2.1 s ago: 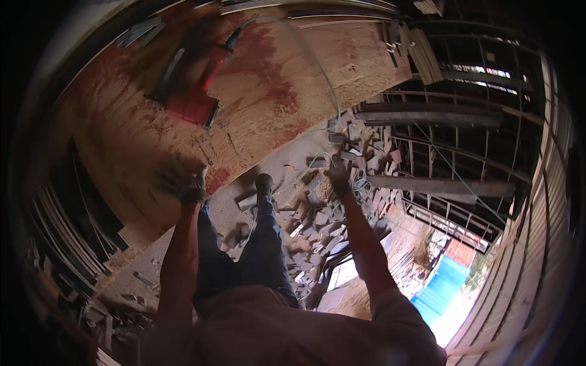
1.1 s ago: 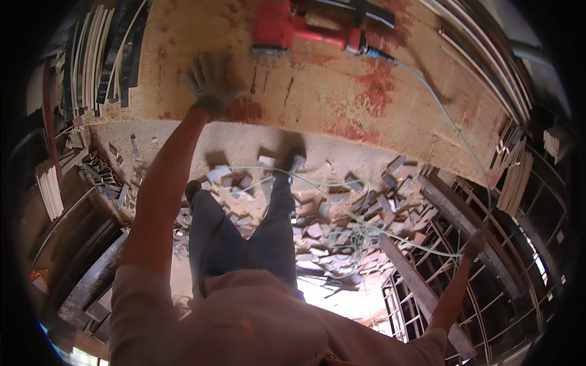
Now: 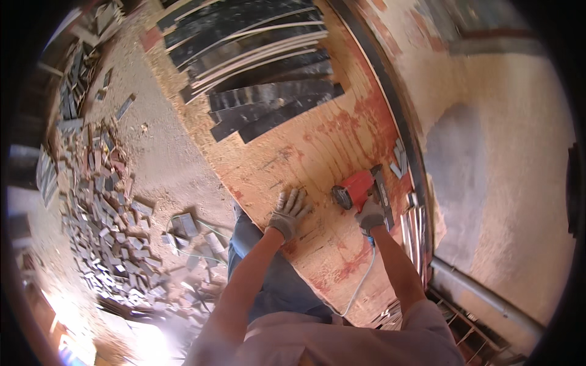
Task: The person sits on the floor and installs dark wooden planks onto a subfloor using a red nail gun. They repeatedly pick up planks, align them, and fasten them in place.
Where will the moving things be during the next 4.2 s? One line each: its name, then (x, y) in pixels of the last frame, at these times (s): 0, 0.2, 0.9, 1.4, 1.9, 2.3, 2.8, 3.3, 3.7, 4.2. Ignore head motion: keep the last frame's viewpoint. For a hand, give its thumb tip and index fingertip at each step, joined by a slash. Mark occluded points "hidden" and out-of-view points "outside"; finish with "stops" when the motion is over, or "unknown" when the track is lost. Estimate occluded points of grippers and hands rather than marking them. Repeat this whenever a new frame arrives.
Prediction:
red nail gun: (363, 194) (373, 176) (369, 182) stops
dark wooden plank: (291, 112) (291, 112) (300, 111) (296, 135) (290, 137) (295, 146) (309, 144) (311, 146) (312, 154) (312, 152)
dark plank with pale seam: (270, 93) (270, 93) (270, 93) (273, 93) (368, 103) (345, 137) (323, 146) (303, 153) (301, 162) (300, 165)
left hand: (300, 226)/(309, 203) (305, 205)/(304, 186) (256, 133)/(248, 124) (259, 163)/(255, 158) (240, 171)/(229, 170) (246, 178)/(229, 173) (250, 178)/(240, 170) (253, 180)/(243, 180) (252, 188)/(242, 187) (249, 193)/(239, 194)
right hand: (358, 213)/(367, 207) (375, 196)/(381, 190) (365, 187)/(377, 183) (323, 99)/(324, 82) (412, 92)/(408, 89) (391, 105)/(384, 104) (368, 114)/(361, 108) (351, 119)/(347, 116) (348, 128)/(347, 128) (350, 131)/(349, 129)

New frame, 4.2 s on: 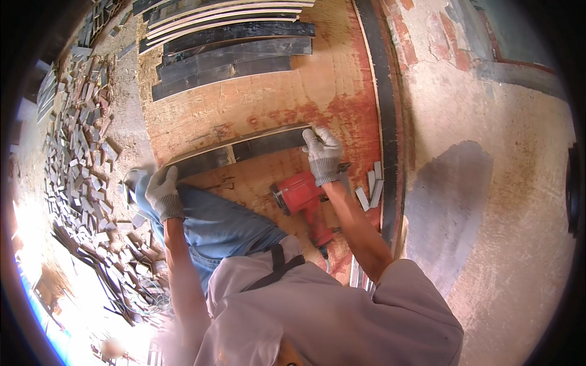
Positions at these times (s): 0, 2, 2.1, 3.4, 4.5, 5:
red nail gun: (308, 201) (308, 201) (308, 201) (349, 159) (319, 160) (321, 162)
dark wooden plank: (238, 139) (248, 135) (249, 135) (259, 132) (254, 134) (228, 140)
dark plank with pale seam: (233, 153) (247, 146) (249, 146) (257, 144) (249, 145) (237, 145)
left hand: (171, 168)/(164, 165) (251, 143)/(243, 137) (251, 142)/(244, 137) (250, 139)/(244, 139) (249, 138)/(244, 138) (178, 147)/(166, 162)
right hand: (306, 130)/(307, 127) (303, 128)/(305, 127) (304, 128)/(306, 127) (341, 176)/(347, 190) (312, 183)/(312, 191) (312, 182)/(318, 193)

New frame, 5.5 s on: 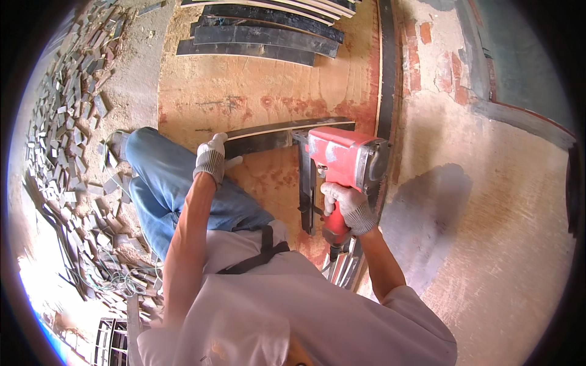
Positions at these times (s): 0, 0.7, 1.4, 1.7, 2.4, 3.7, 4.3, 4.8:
red nail gun: (339, 167) (329, 170) (303, 173) (294, 174) (271, 179) stops
dark wooden plank: (279, 139) (272, 140) (278, 133) (286, 129) (116, 73) (135, 59) stops
dark plank with pale seam: (284, 126) (286, 124) (281, 121) (287, 122) (115, 70) hidden hidden hidden
pair of dark planks: hidden hidden hidden hidden (263, 42) (257, 101) (262, 109) (258, 107)
left hand: (233, 151)/(220, 137) (243, 154)/(226, 137) (241, 152)/(229, 139) (231, 135)/(233, 143) (90, 146)/(105, 136) (186, 97)/(180, 92) (180, 95)/(178, 95) (182, 101)/(177, 96)
right hand: (325, 186)/(329, 198) (313, 192)/(310, 196) (290, 195)/(293, 199) (284, 197)/(285, 192) (269, 194)/(287, 173) (311, 115)/(324, 108) (331, 112)/(333, 105) (322, 105)/(321, 106)

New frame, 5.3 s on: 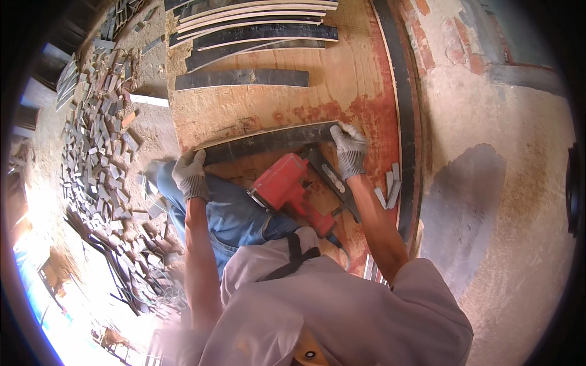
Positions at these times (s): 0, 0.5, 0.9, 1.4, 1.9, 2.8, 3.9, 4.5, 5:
red nail gun: (291, 188) (291, 188) (291, 188) (291, 188) (291, 188) (382, 161) (367, 150) (349, 152) (355, 165)
pair of dark planks: (267, 141) (268, 140) (270, 139) (270, 137) (281, 134) (281, 135) (277, 136) (261, 143) (280, 151)
left hand: (200, 152)/(193, 149) (199, 152)/(194, 150) (199, 153)/(193, 151) (204, 151)/(195, 147) (274, 134)/(269, 131) (274, 132)/(268, 129) (275, 130)/(270, 129) (260, 128)/(246, 123) (240, 150)/(245, 155)
right hand: (334, 126)/(336, 121) (332, 131)/(335, 125) (332, 130)/(335, 126) (331, 125)/(333, 126) (334, 126)/(338, 124) (371, 176)/(372, 183) (357, 168)/(354, 166) (341, 168)/(343, 177) (347, 181)/(352, 191)

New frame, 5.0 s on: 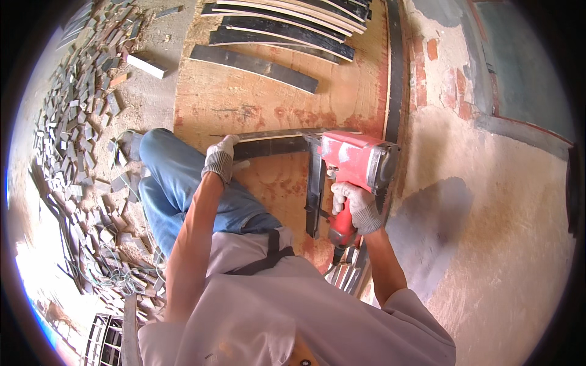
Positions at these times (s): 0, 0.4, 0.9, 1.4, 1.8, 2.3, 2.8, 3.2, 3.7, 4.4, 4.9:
red nail gun: (348, 171) (337, 176) (335, 176) (312, 182) (311, 183) (321, 179) (283, 185) stops
pair of dark planks: (279, 143) (286, 143) (290, 142) (292, 135) (301, 136) (292, 136) (133, 71) (127, 89) stops
dark jointed plank: (255, 66) (255, 66) (255, 66) (255, 66) (255, 66) (255, 66) (255, 66) (255, 66) (255, 66) (244, 99) (265, 131)
dark wooden plank: (288, 31) (288, 31) (288, 31) (288, 31) (288, 31) (288, 31) (288, 31) (288, 31) (275, 43) (244, 93) (264, 120)
left hand: (231, 135)/(233, 142) (239, 139)/(244, 143) (241, 140)/(243, 142) (240, 150)/(241, 147) (253, 149)/(250, 147) (244, 148)/(243, 147) (107, 144)/(119, 135) (200, 124)/(193, 115) (208, 130)/(201, 120) (201, 125)/(191, 115) (198, 118)/(183, 116)
right hand: (336, 185)/(339, 195) (323, 192)/(324, 206) (321, 192)/(319, 203) (301, 200)/(304, 211) (300, 199)/(300, 199) (305, 202)/(308, 203) (273, 206)/(299, 180) (332, 74)/(352, 62) (323, 75)/(339, 58) (300, 116)/(305, 106) (315, 137)/(326, 125)

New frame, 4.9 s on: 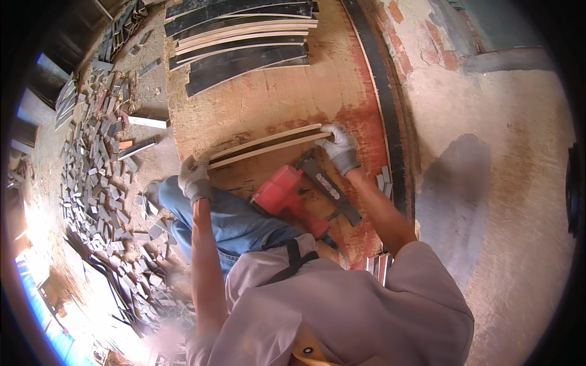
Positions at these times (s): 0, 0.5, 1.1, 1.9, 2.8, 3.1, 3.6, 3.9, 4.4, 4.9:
dark wooden plank: (266, 140) (262, 144) (265, 140) (282, 132) (275, 154) (268, 154) stops
left hand: (205, 156)/(193, 157) (199, 157)/(197, 160) (210, 168)/(202, 157) (210, 170)/(204, 162) (204, 167)/(201, 170) (198, 169)/(198, 170) (208, 168)/(203, 166) (206, 169)/(201, 167) (205, 173)/(200, 169) (204, 174)/(199, 169)
right hand: (317, 141)/(323, 127) (324, 137)/(325, 133) (327, 139)/(328, 130) (343, 116)/(340, 110) (344, 143)/(344, 136) (333, 148)/(334, 140) stops

